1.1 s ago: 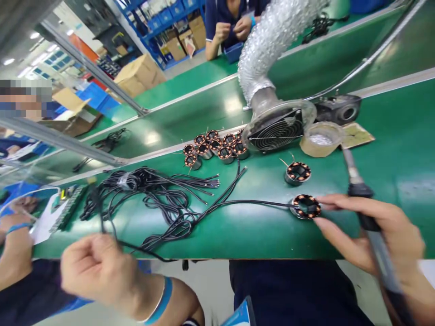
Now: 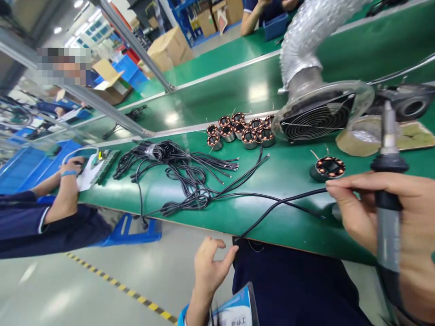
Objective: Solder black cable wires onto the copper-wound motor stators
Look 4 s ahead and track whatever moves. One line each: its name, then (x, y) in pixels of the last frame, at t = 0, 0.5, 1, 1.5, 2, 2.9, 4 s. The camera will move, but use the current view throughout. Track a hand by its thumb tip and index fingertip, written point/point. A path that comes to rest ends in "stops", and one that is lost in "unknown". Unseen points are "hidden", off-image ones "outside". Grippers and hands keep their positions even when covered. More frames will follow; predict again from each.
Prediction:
soldering iron: (389, 208) (393, 216) (397, 223) (408, 231) (388, 219) (360, 212) outside
copper-wound motor stator: (338, 212) (338, 212) (338, 212) (338, 212) hidden hidden (366, 211)
black power cable: (248, 231) (214, 241) (231, 188) (251, 189) (257, 190) stops
thin silver solder wire: hidden (200, 128) (206, 151) (289, 146) (284, 142) (278, 144) (272, 134)
left hand: (231, 244)/(224, 248) (180, 249)/(187, 251) (202, 184)/(204, 167) (333, 199)/(339, 207) (340, 201)/(323, 214) (319, 207)/(316, 214) (335, 190)/(322, 194)

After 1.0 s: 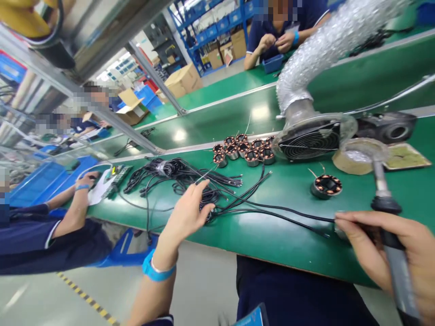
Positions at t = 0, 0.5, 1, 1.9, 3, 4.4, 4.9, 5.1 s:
soldering iron: (392, 240) (401, 247) (382, 235) (354, 228) outside outside outside outside
copper-wound motor stator: (342, 228) (342, 228) hidden hidden (364, 228) (370, 221) stops
black power cable: (235, 204) (253, 205) (258, 206) (254, 207) (256, 206) stops
thin silver solder wire: (212, 169) (286, 165) (282, 162) (277, 163) (271, 155) (272, 163) stops
left hand: (207, 200)/(210, 184) (330, 215)/(338, 223) (336, 217)/(324, 231) (320, 223)/(317, 231) (332, 207)/(322, 211) (333, 208)/(324, 214) stops
right hand: (336, 218)/(346, 213) (349, 228)/(358, 224) (341, 224)/(348, 217) (328, 210)/(320, 208) (402, 230)/(414, 198) (410, 242)/(402, 225) (400, 254)/(388, 232) (406, 262)/(394, 238)

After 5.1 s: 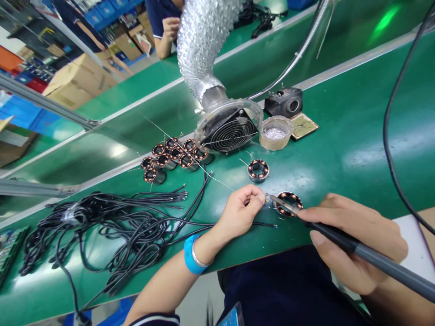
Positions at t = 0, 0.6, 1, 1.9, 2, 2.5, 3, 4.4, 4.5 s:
soldering iron: (347, 243) (354, 240) (338, 225) (305, 218) (306, 219) (306, 213) (368, 230) (371, 252) (371, 250)
copper-wound motor stator: (288, 205) (288, 205) (287, 205) (279, 209) (279, 209) (283, 208) (289, 205) stops
left hand: (265, 196)/(263, 203) (265, 197)/(263, 203) (268, 197)/(263, 205) (275, 203)/(261, 213) (275, 203)/(266, 213) (272, 200)/(260, 211) (273, 201)/(263, 213) stops
right hand: (316, 232)/(303, 218) (324, 225)/(309, 216) (304, 208)/(298, 187) (278, 206)/(265, 203) (278, 205)/(267, 203) (281, 198)/(271, 195) (331, 220)/(319, 200) (337, 238)/(326, 228) (335, 235)/(325, 223)

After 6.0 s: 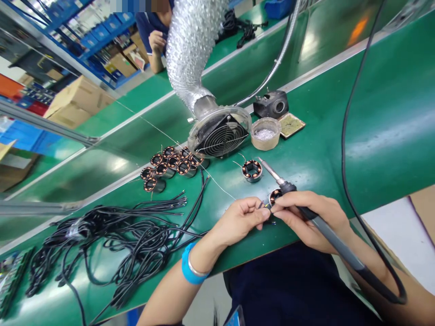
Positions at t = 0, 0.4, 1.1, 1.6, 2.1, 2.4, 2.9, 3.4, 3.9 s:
soldering iron: (309, 216) (305, 220) (301, 205) (299, 208) (318, 210) (358, 232) (350, 235) (341, 258) (352, 251)
thin silver solder wire: (203, 168) (202, 171) (196, 180) (197, 181) (197, 174) stops
left hand: (277, 209)/(263, 220) (280, 210)/(264, 219) (269, 200)/(260, 213) (271, 200)/(261, 213) (273, 197)/(259, 211) stops
right hand: (279, 208)/(276, 204) (277, 209)/(270, 204) (277, 197)/(269, 190) (280, 201)/(271, 191) (286, 199)/(277, 187) (323, 222)/(310, 203) (314, 224)/(307, 215) (312, 237)/(300, 231) (319, 232)/(308, 227)

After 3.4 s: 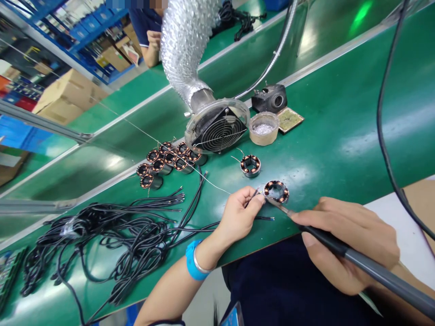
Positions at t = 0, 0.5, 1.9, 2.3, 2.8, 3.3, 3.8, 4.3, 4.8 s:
soldering iron: (340, 248) (351, 241) (354, 231) (343, 174) (319, 172) (288, 191) (288, 194) stops
thin silver solder wire: (195, 169) (196, 169) (196, 170) (195, 169) (196, 167) (197, 167) (198, 165) (200, 164) (200, 162)
left hand: (270, 193)/(256, 207) (270, 193)/(256, 207) (269, 192)/(258, 206) (268, 192)/(257, 206) (270, 197)/(257, 201) (267, 195)/(261, 202) (262, 196)/(253, 205) (261, 199)/(256, 207) (265, 200)/(260, 205)
right hand: (311, 229)/(298, 223) (317, 223)/(307, 218) (324, 217)/(313, 210) (309, 167)/(305, 161) (288, 166)/(284, 158) (272, 193)/(265, 187) (274, 193)/(267, 189) (274, 194)/(268, 191) (274, 195)/(269, 192)

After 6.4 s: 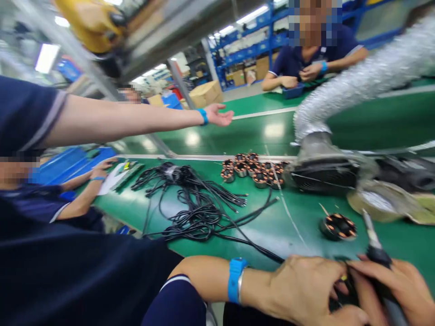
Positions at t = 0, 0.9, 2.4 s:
soldering iron: (384, 276) (408, 275) hidden
copper-wound motor stator: (347, 288) (410, 325) (410, 325)
copper-wound motor stator: (338, 228) (373, 264) hidden
black power cable: (231, 238) (244, 227) (244, 227)
thin silver solder wire: (284, 201) (267, 170) (287, 176)
left hand: outside/(350, 290) (319, 232)/(325, 233) (378, 257)/(338, 254)
right hand: (355, 276)/(348, 266) (359, 265)/(366, 247) unknown

